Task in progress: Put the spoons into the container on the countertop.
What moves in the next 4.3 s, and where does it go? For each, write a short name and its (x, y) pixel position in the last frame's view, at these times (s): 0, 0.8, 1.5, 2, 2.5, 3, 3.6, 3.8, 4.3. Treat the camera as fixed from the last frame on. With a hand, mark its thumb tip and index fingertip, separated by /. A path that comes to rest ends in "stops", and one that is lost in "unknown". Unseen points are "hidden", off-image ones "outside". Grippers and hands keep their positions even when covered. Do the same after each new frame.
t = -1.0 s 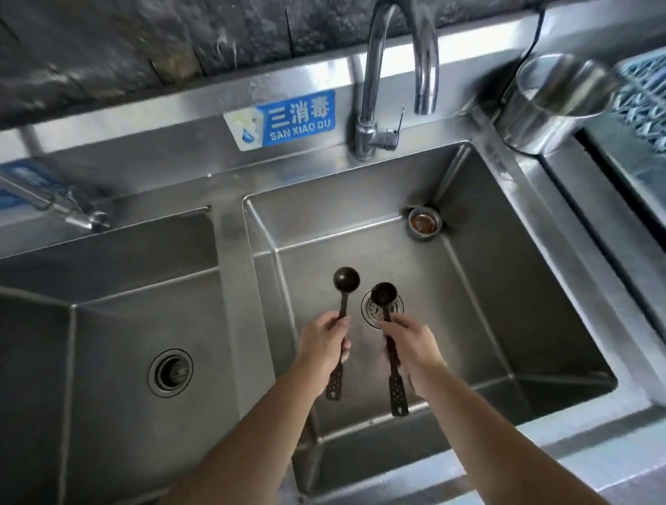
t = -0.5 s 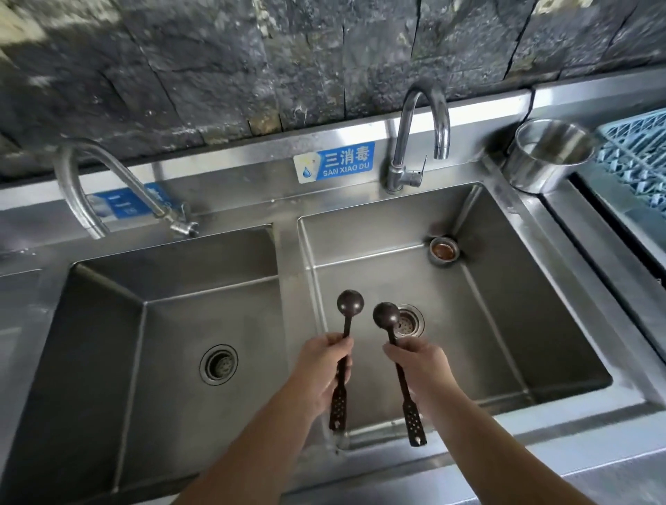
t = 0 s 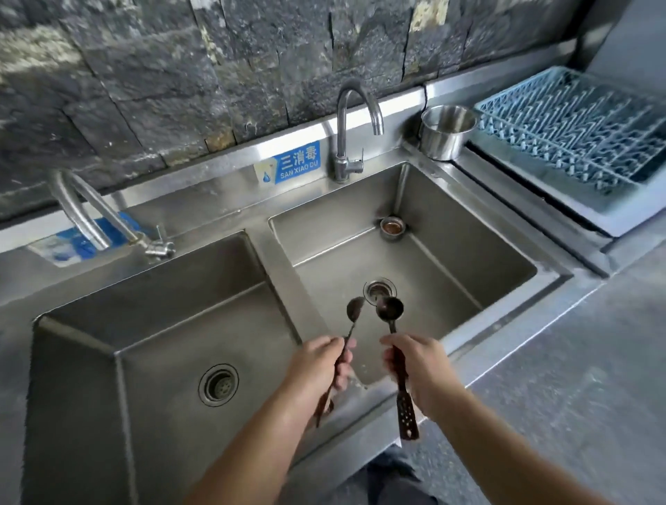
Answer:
dark brown long-handled spoon: (338, 360) outside hidden hidden hidden hidden hidden hidden hidden
dark brown long-handled spoon: (399, 367) outside hidden hidden hidden hidden hidden hidden hidden
left hand: (343, 341)/(355, 347) outside unknown
right hand: (383, 343)/(382, 352) outside unknown

